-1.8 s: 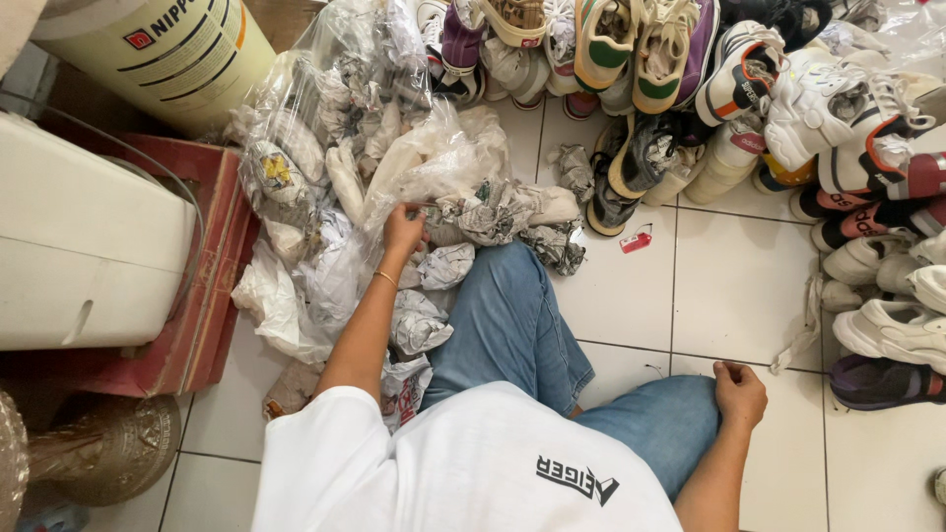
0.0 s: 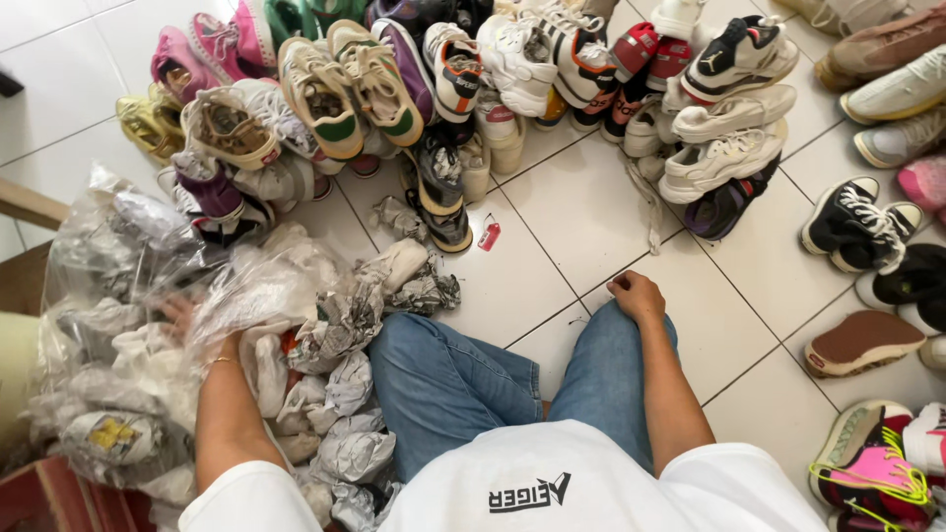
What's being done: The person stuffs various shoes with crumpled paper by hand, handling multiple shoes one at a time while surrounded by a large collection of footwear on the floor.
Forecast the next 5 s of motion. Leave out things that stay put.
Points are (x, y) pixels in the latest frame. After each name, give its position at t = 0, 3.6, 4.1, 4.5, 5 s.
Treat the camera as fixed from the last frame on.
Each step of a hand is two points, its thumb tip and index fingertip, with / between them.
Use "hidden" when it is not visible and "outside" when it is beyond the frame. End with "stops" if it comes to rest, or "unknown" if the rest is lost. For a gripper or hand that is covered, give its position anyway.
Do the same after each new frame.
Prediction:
crumpled brown paper: hidden hidden (446, 426) (552, 343) (552, 366)
small crumpled newspaper wad: hidden hidden (373, 370) (523, 280) (507, 311)
clear plastic bag of paper: (170, 332) (252, 331) stops
right hand: (610, 285)/(614, 287) (601, 289)/(604, 281) (601, 285)/(606, 281) (576, 292)/(577, 286) (524, 320)/(521, 313)

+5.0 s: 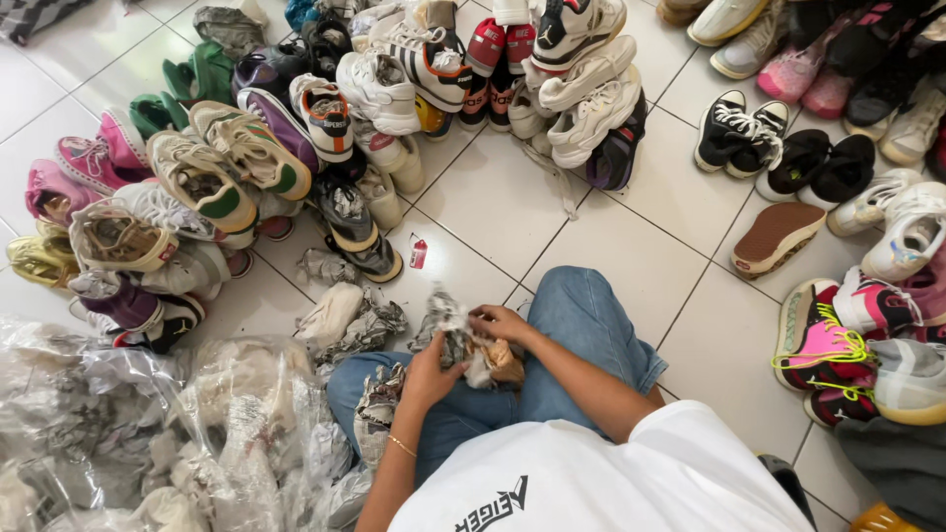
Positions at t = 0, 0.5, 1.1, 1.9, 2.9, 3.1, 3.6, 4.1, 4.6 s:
leopard-print sneaker: (778, 239) (778, 239) (778, 239) (778, 239) (778, 239) (778, 239) (778, 239) (778, 239) (786, 220)
crumpled brown paper: (503, 359) (508, 352) (508, 352) (508, 352) (508, 352) (508, 352) (508, 352) (508, 352) (503, 320)
small crumpled newspaper wad: (448, 322) (480, 303) (482, 309) (479, 303) (488, 288) (475, 289) (456, 273) (432, 245) (432, 245)
large crumpled newspaper wad: (378, 409) (378, 409) (378, 409) (256, 395) (255, 436) stops
left hand: (468, 362)/(443, 324) (469, 354)/(474, 326) (442, 352)/(438, 314) (257, 432)/(205, 425) (512, 395)/(495, 378) (513, 394)/(491, 377) (490, 382)/(477, 392) (516, 371)/(496, 360) (516, 367)/(499, 354)
right hand: (471, 324)/(468, 319) (479, 305)/(484, 274) (493, 318)/(488, 286) (485, 307)/(492, 280) (504, 304)/(514, 272) (490, 302)/(507, 276) (524, 287)/(528, 270) (689, 242)/(700, 231) (737, 244)/(784, 239)

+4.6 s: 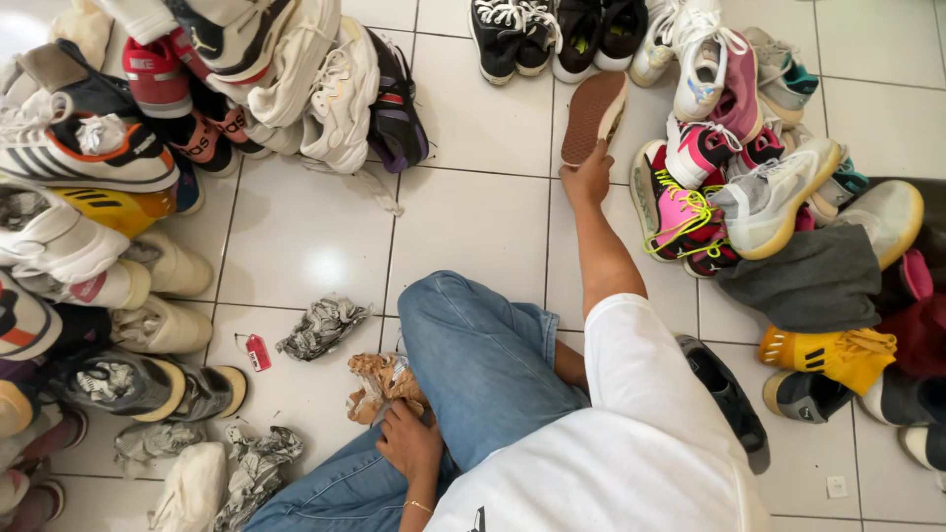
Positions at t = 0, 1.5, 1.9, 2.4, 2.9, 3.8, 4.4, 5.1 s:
leopard-print sneaker: (594, 118) (320, 394) (322, 390) (295, 425) (310, 413) (334, 385) stops
crumpled brown paper: (384, 387) (186, 517) (205, 505) (205, 505) (205, 505) (205, 505) (217, 474) outside
cream paper wad: (192, 488) hidden hidden hidden hidden hidden (178, 511) hidden
left hand: (429, 413)/(405, 410) (272, 482)/(252, 480) (354, 426)/(321, 410) (319, 444)/(287, 438) (329, 432)/(316, 435) (358, 427)/(349, 421) (270, 467)/(233, 463) (168, 513)/outside
right hand: (564, 165)/(601, 139) (365, 418)/(367, 398) (369, 409)/(352, 385) (355, 415)/(335, 416) (353, 423)/(324, 411) (364, 381)/(343, 366) (356, 387)/(345, 367) (353, 386)/(345, 365)

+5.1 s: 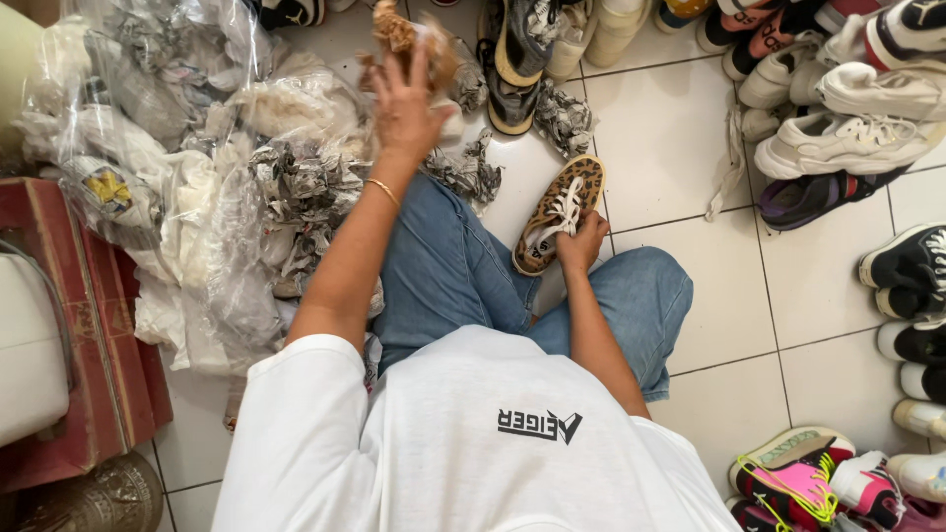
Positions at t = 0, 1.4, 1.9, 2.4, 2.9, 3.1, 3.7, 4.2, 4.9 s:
crumpled brown paper: (414, 52) (358, 35) stops
white paper wad: hidden hidden (406, 122) (507, 218) (634, 257) (602, 248) (588, 247) (592, 243) (554, 258)
left hand: (457, 114)/(423, 51) (396, 177)/(402, 164) (393, 120)/(372, 81) (501, 214)/(489, 191) (531, 250)/(536, 244) (543, 236)/(554, 231) (557, 193)/(546, 173) (549, 220)/(552, 218) (538, 220)/(539, 218)
right hand: (564, 229)/(580, 216) (563, 235)/(580, 217) (560, 216)/(574, 218) (550, 238)/(571, 192) (650, 252)/(620, 245) (624, 241)/(617, 238) (604, 238)/(606, 231) (604, 237)/(607, 231) (546, 279)/(562, 250)

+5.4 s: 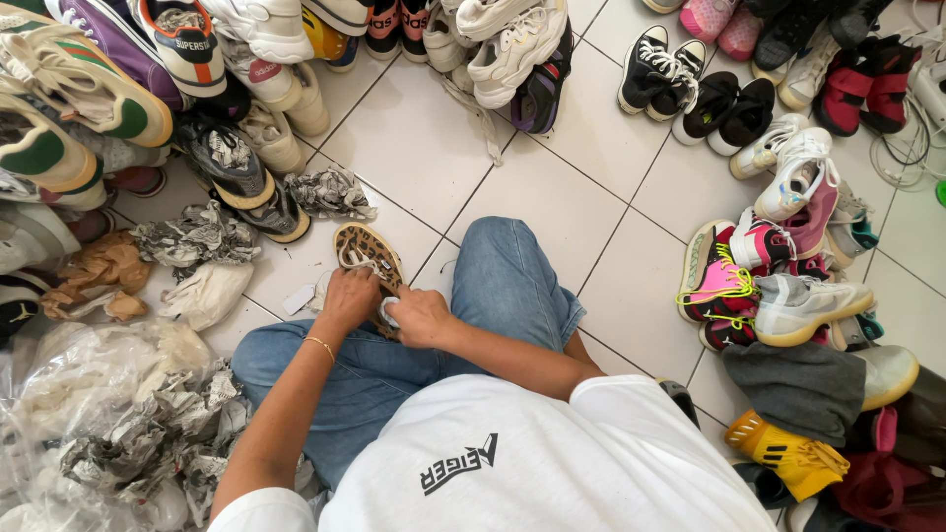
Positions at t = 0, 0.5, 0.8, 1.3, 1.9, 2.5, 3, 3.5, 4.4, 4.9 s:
left hand: (376, 290)/(374, 285) (382, 287)/(376, 283) (379, 288)/(375, 285) (378, 286)/(374, 284) (376, 285)/(372, 282) (376, 290)/(371, 289) (376, 292)/(373, 295) (368, 300)/(364, 289) (390, 314)/(367, 306) (397, 311)/(364, 303)
right hand: (403, 328)/(393, 313) (382, 328)/(387, 286) (403, 325)/(398, 308) (402, 320)/(407, 310) (399, 315)/(396, 313) (388, 321)/(395, 311) (385, 315)/(391, 301) (393, 340)/(402, 322) stops

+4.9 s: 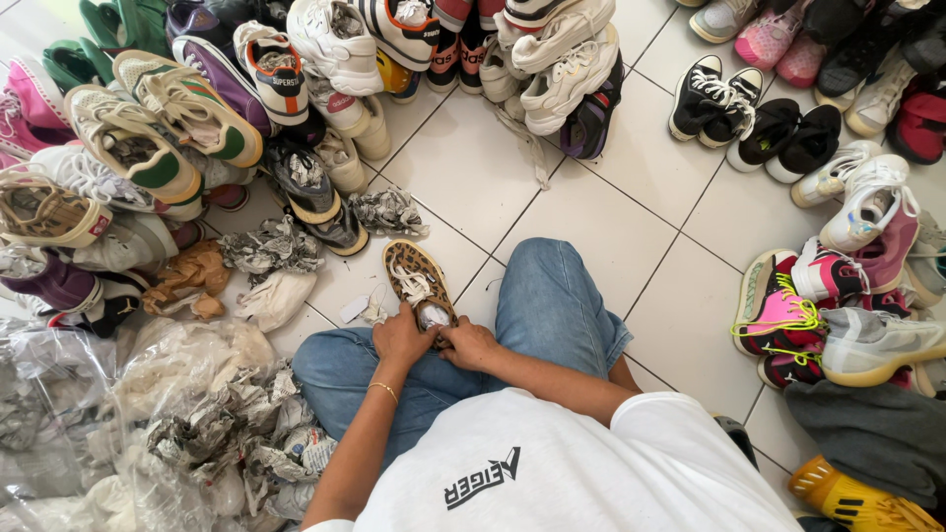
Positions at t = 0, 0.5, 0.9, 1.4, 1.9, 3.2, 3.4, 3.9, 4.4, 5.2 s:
leopard-print sneaker: (420, 290) (419, 289) (419, 291) (422, 288) (465, 161) outside stops
white paper wad: (433, 316) (433, 317) (431, 322) (436, 298) (481, 183) outside outside outside stops
left hand: (440, 327)/(410, 318) (434, 331)/(412, 321) (371, 325)/(354, 321) (368, 327)/(357, 326) (370, 323)/(357, 334) (371, 311)/(363, 315) (372, 311)/(362, 314) (368, 313)/(360, 316) (373, 318)/(361, 320) (374, 319)/(363, 322)
right hand: (439, 355)/(443, 340) (439, 353)/(444, 339) (434, 355)/(441, 339) (442, 326)/(447, 318) (476, 220)/(488, 220) (433, 7)/outside (439, 16)/outside (599, 186)/(598, 178) (737, 315)/(755, 308) (779, 317)/(805, 305)

